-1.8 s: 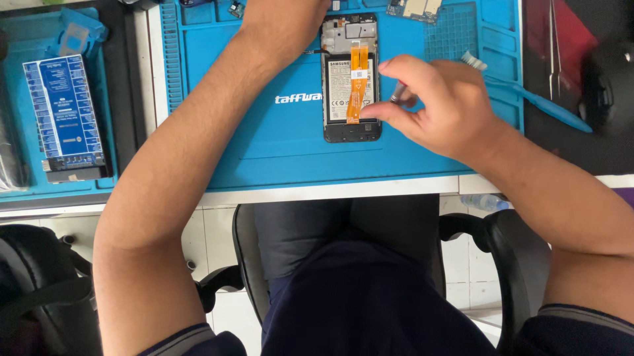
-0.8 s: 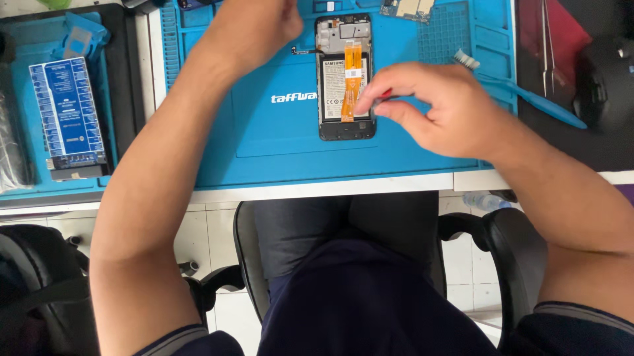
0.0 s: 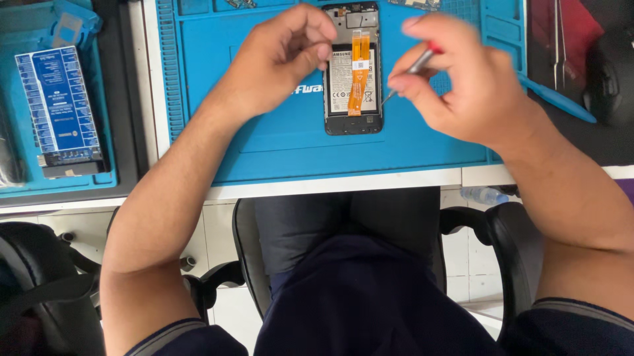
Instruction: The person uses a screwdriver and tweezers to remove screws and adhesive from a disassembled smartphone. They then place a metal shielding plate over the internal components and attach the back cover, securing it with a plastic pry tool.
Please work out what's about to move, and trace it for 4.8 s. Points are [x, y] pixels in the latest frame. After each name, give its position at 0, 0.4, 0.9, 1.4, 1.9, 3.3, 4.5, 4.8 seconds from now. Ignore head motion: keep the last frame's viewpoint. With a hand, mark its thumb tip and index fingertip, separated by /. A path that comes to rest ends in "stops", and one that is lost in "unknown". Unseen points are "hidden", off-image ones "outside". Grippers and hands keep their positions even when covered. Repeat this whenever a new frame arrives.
silver precision screwdriver with red cap: [413, 68] [442, 41] [447, 45] [449, 46] [450, 48] [406, 85] [391, 112] [394, 113]
left hand: [329, 55]/[334, 42] [358, 99]/[367, 76] [363, 86]/[367, 61] [362, 81]/[364, 60] [362, 80]/[364, 59] [371, 123]/[388, 98] [351, 67]/[363, 59] [337, 58]/[348, 53]
right hand: [401, 77]/[420, 31] [420, 51]/outside [422, 57]/outside [423, 58]/[483, 1] [425, 58]/[486, 6] [387, 103]/[391, 61] [394, 122]/[380, 106] [397, 122]/[386, 110]

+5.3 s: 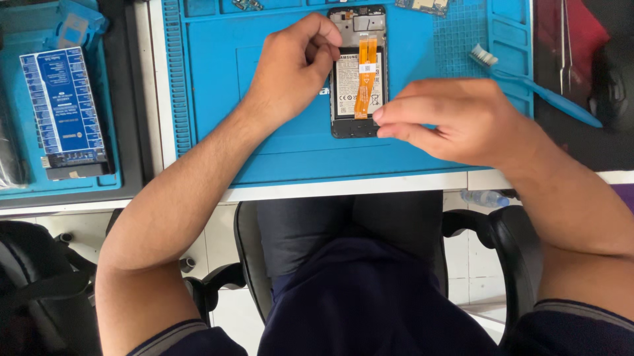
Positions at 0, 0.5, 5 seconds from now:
right hand: [384, 131]/[380, 116] [392, 120]/[389, 104] [384, 134]/[385, 103]

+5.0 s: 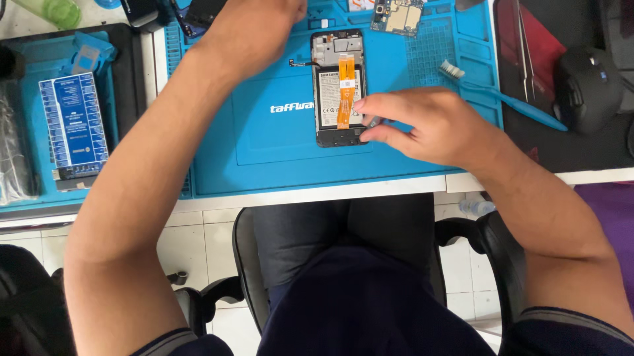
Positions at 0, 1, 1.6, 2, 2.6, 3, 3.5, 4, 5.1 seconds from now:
silver precision screwdriver with red cap: [374, 121] [389, 41] [393, 39] [390, 39] [389, 42] [378, 52] [350, 80] [340, 92] [329, 105]
right hand: [366, 135]/[364, 104] [369, 58]/outside [376, 51]/outside [373, 52]/outside [372, 55]/outside [362, 61]/[400, 11] [339, 93]/[356, 41] [331, 107]/[334, 63] [325, 120]/[319, 91]

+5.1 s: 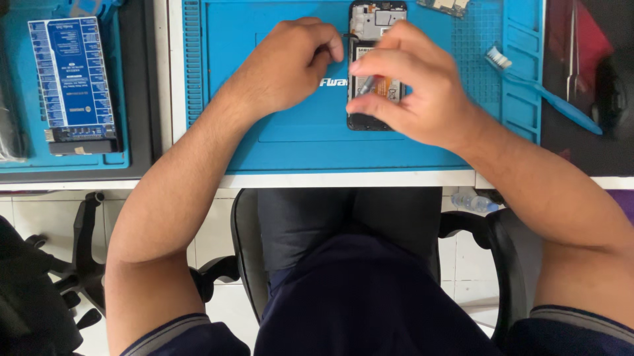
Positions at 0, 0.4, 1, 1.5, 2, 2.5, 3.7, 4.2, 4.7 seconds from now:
silver precision screwdriver with red cap: [366, 87] [367, 89] [370, 84] [369, 90] [368, 99] hidden hidden [366, 114] [368, 98]
left hand: [324, 54]/[337, 56] [324, 53]/[336, 52] [324, 54]/[335, 51] [328, 52]/[340, 52] [324, 51]/[333, 47] [307, 17]/[317, 7] outside unknown
right hand: [358, 103]/[358, 69] [350, 110]/[350, 73] [353, 103]/[358, 71] [353, 107]/[348, 78] [347, 114]/[352, 91] [352, 128]/[341, 110] [362, 125]/[332, 124] [352, 118]/[345, 95] [347, 114]/[358, 77]

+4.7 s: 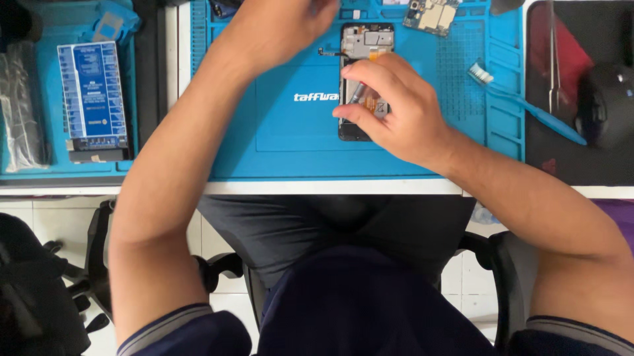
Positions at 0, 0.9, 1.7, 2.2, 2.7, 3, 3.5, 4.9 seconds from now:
silver precision screwdriver with red cap: [358, 94] [443, 32] [426, 43] [384, 81] [379, 87] [374, 89] [375, 94] [357, 111]
left hand: [329, 6]/[325, 3] [357, 78]/[361, 57] [360, 89]/[364, 68] [335, 108]/[357, 103] stops
right hand: [339, 109]/[347, 73] [425, 48]/outside [404, 60]/[460, 4] [374, 95]/[390, 48] [368, 101]/[378, 58] [362, 107]/[369, 64] [359, 102]/[357, 87] [359, 117]/[340, 107]

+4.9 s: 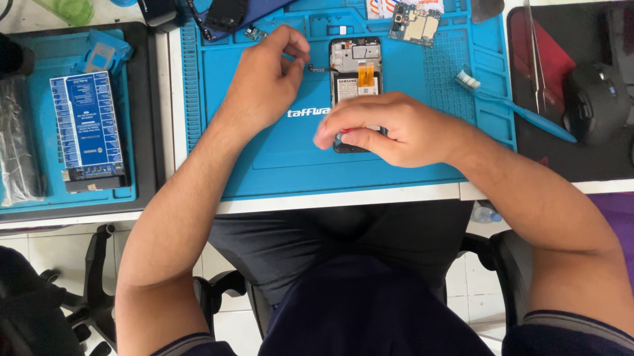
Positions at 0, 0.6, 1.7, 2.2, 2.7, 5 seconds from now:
silver precision screwdriver with red cap: [342, 134] [339, 130] [343, 121] [342, 124] [341, 122] hidden
left hand: [297, 64]/[302, 47] [299, 63]/[304, 48] [300, 63]/[302, 50] [301, 63]/[302, 50] [299, 63]/[302, 50] [316, 82]/[332, 48]
right hand: [344, 139]/[325, 132] [343, 137]/[320, 125] [331, 131]/[329, 108] [333, 135]/[329, 114] [332, 135]/[323, 109] unknown

